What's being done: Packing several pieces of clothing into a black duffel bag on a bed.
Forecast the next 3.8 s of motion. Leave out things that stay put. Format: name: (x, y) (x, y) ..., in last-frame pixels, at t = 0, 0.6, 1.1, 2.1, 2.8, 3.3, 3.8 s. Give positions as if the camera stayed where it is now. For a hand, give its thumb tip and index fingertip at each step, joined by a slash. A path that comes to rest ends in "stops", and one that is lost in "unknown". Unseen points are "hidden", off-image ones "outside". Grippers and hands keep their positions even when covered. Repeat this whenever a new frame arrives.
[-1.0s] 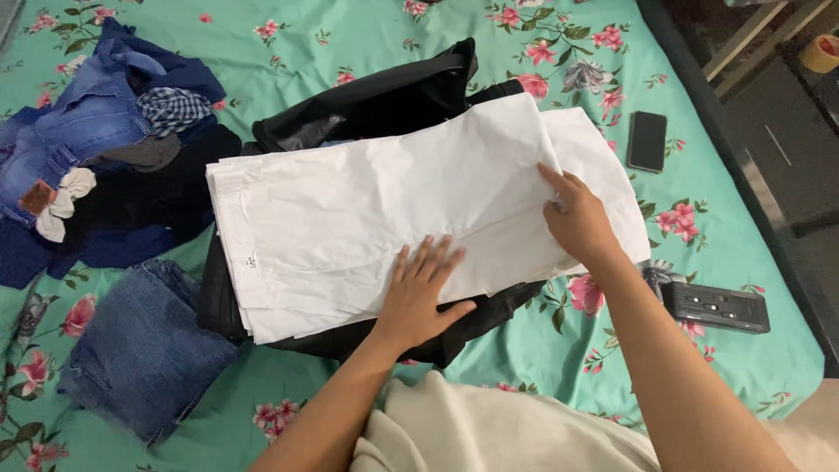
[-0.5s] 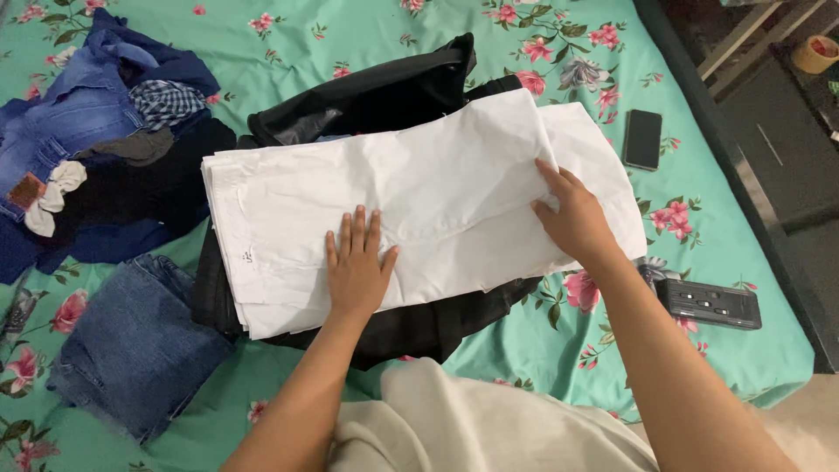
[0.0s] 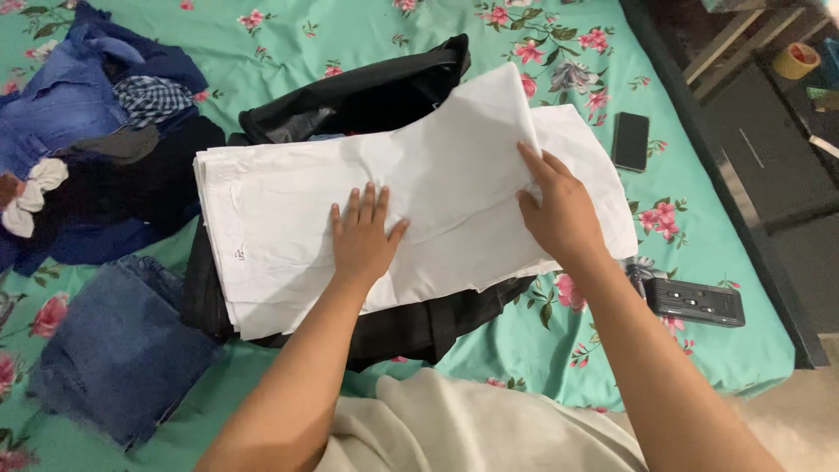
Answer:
white folded trousers: (374, 212) (350, 215) (328, 221) (306, 232) (322, 236) (320, 244) (320, 248)
left hand: (405, 222)/(384, 188) (393, 188)/(376, 155) (411, 246)/(387, 197) (254, 220)/(264, 192) (251, 225)/(220, 218) (245, 234)/(226, 226) (313, 237)/(284, 202)
right hand: (522, 196)/(523, 141) (462, 205)/(448, 141) (411, 227)/(390, 165) (310, 246)/(308, 218) (387, 237)/(411, 237) (363, 246)/(381, 233) (370, 247)/(372, 241)

